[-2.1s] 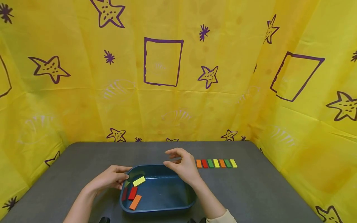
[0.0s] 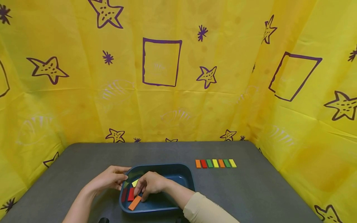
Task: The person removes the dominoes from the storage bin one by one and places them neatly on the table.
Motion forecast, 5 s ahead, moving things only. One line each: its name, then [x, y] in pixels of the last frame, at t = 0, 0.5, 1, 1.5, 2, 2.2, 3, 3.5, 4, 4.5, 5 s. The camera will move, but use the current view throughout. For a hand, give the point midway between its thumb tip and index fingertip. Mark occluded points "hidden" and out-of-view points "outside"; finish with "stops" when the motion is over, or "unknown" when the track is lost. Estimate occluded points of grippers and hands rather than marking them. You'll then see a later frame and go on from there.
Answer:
orange domino: [134, 203] [135, 203] [138, 193] [152, 180] [167, 167] [175, 158] [213, 139] [232, 147] [239, 159] [238, 162] [237, 163]
right hand: [135, 201] [135, 200] [138, 190] [153, 178] [169, 166] [178, 158] [214, 142] [233, 150] [240, 163] [241, 165] [240, 166]

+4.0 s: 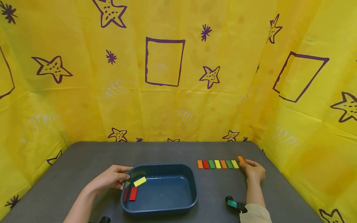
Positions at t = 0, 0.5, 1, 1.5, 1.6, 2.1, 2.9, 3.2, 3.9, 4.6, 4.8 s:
right hand: [242, 164] [244, 166] [243, 167] [243, 165] [243, 164] [235, 153] [195, 144] [180, 149] [146, 166] [131, 191] [131, 193]

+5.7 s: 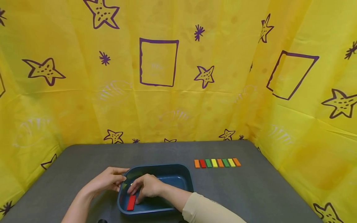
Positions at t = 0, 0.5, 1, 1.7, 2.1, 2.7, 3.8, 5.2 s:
red domino: [131, 203] [131, 205] [130, 203] [138, 177] [157, 159] [189, 137] [242, 145] [243, 162]
right hand: [128, 201] [129, 205] [130, 202] [138, 177] [158, 159] [192, 139] [242, 147] [245, 165]

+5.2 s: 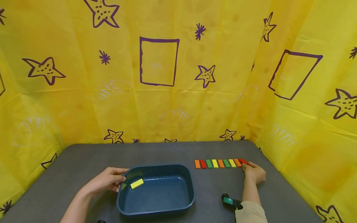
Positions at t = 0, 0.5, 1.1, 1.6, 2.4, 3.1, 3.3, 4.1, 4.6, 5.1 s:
right hand: [246, 166] [247, 166] [248, 161] [236, 149] [198, 138] [159, 154] [148, 159] [135, 182] [135, 190] [135, 190]

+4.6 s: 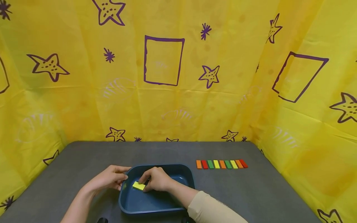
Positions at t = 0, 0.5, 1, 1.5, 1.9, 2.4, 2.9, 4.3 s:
yellow domino: [139, 186] [138, 186] [139, 181] [146, 168] [159, 155] [198, 133] [240, 134] [249, 162]
right hand: [137, 189] [137, 189] [138, 183] [147, 168] [162, 155] [201, 136] [242, 138] [253, 165]

